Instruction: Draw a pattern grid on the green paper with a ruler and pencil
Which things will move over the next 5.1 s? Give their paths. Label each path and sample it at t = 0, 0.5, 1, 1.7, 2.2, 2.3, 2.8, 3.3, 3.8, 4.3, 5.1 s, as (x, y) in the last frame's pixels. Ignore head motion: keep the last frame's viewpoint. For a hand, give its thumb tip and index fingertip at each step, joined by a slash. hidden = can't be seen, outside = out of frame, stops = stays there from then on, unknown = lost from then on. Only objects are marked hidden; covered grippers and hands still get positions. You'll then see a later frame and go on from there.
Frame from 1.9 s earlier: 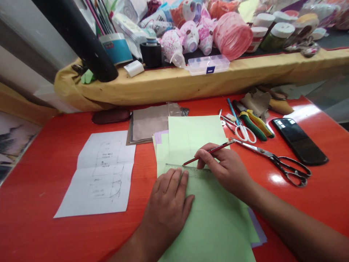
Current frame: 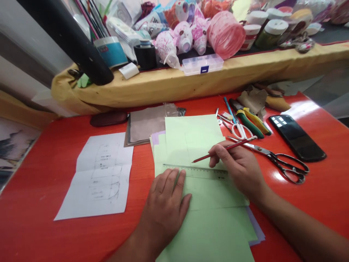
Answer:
red pencil: (224, 149) (219, 159) (209, 160) stops
clear plastic ruler: (195, 172) (194, 172) (191, 163) (190, 160) stops
right hand: (214, 144)/(210, 154) (211, 158)/(203, 155) (204, 166)/(195, 163) (208, 164)/(197, 162) (205, 165)/(197, 161) (205, 165)/(197, 161) (205, 166)/(195, 159) stops

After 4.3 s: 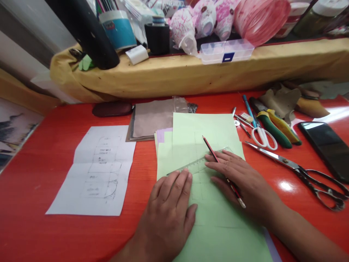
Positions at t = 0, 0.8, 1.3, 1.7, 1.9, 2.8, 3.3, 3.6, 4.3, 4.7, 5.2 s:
red pencil: (222, 170) (222, 169) (222, 169) (222, 169) (222, 169) (223, 169) (229, 167) (243, 170) (216, 152) (207, 150) (209, 149)
right hand: (216, 175)/(204, 167) (216, 175)/(204, 167) (215, 174)/(205, 167) (215, 175)/(205, 167) (215, 176)/(205, 167) (215, 175)/(205, 168) (223, 171)/(210, 163) (228, 167)/(214, 161) (207, 140)/(200, 156) (196, 141)/(194, 158) (197, 141)/(195, 158)

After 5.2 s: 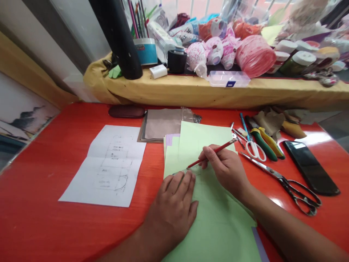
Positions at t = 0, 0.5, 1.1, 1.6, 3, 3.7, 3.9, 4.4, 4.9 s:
red pencil: (212, 154) (218, 151) (223, 147) (225, 146) (225, 154) (219, 156) (218, 156) (210, 158) (235, 161)
right hand: (203, 146)/(200, 161) (209, 143)/(206, 159) (214, 139)/(211, 155) (215, 138)/(213, 154) (216, 146)/(210, 161) (210, 148)/(206, 162) (209, 148)/(205, 163) (201, 150)/(197, 164) (233, 149)/(221, 161)

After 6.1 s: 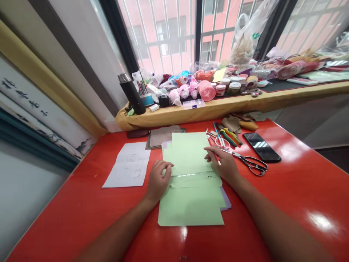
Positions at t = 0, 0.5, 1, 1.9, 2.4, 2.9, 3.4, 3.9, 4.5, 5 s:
red pencil: (213, 151) (215, 151) (214, 152) (221, 150) (220, 150) (219, 150) (218, 151) stops
left hand: (175, 167)/(172, 160) (181, 171)/(179, 162) (179, 171)/(177, 163) (177, 172)/(181, 173) (174, 171)/(178, 171) (180, 181)/(186, 177) (180, 183)/(189, 182) (180, 182)/(187, 178) (181, 183)/(189, 179) (183, 184)/(183, 169)
right hand: (209, 151)/(204, 150) (209, 152)/(205, 150) (209, 153)/(204, 151) (216, 144)/(212, 144) (213, 145)/(210, 145) (212, 145)/(209, 146) (210, 146)/(208, 147) stops

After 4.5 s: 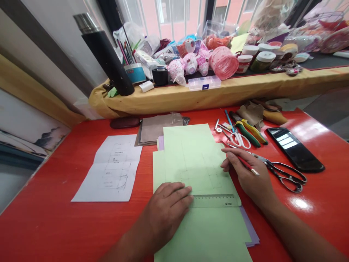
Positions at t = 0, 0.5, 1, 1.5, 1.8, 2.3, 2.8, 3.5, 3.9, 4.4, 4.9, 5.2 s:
red pencil: (239, 159) (240, 159) (213, 171) (207, 177) (207, 180) (242, 150) (251, 146) (221, 163) (219, 165) (217, 166) (238, 156) (237, 154)
clear plastic ruler: (206, 201) (204, 199) (196, 192) (191, 196) (188, 188) hidden hidden (243, 157) stops
green paper sheet with pencil grid: (194, 162) (194, 162) (185, 163) (187, 164) (188, 164) (183, 163) (184, 162) (176, 170) (177, 177) (178, 180) (178, 184) (179, 186)
left hand: (185, 204)/(196, 198) (187, 203)/(187, 180) (191, 203)/(186, 180) (183, 198)/(180, 199) (181, 193)/(178, 186) (171, 136)/(167, 127) (168, 132)/(164, 126) (147, 180)/(138, 161) (143, 187)/(139, 168) (147, 188)/(143, 161) (193, 207)/(200, 190) (191, 205)/(200, 188)
right hand: (227, 151)/(222, 152) (228, 152)/(222, 152) (205, 184)/(198, 172) (201, 194)/(196, 184) (206, 187)/(199, 190) (239, 151)/(228, 147) (241, 149)/(234, 145) (213, 172)/(208, 161) (211, 174)/(204, 163) (210, 176)/(202, 166) (244, 147)/(221, 149) (230, 142)/(221, 158)

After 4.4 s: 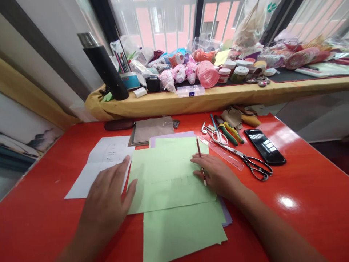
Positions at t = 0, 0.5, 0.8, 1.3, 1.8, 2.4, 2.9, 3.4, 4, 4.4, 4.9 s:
red pencil: (201, 162) (216, 151) (214, 149) (211, 152) (211, 153) (209, 153) (209, 154) (209, 153) (213, 152) (213, 152) (210, 155)
left hand: (138, 179)/(135, 156) (180, 197)/(186, 183) (178, 196)/(186, 181) (179, 191)/(185, 180) stops
right hand: (196, 170)/(189, 162) (219, 143)/(203, 146) (207, 139)/(202, 153) (204, 144)/(198, 150) (202, 146)/(197, 153) (200, 146)/(196, 153) (200, 147)/(195, 153) (200, 146)/(195, 154) (205, 144)/(199, 151) (205, 145)/(199, 150) (201, 148)/(195, 154)

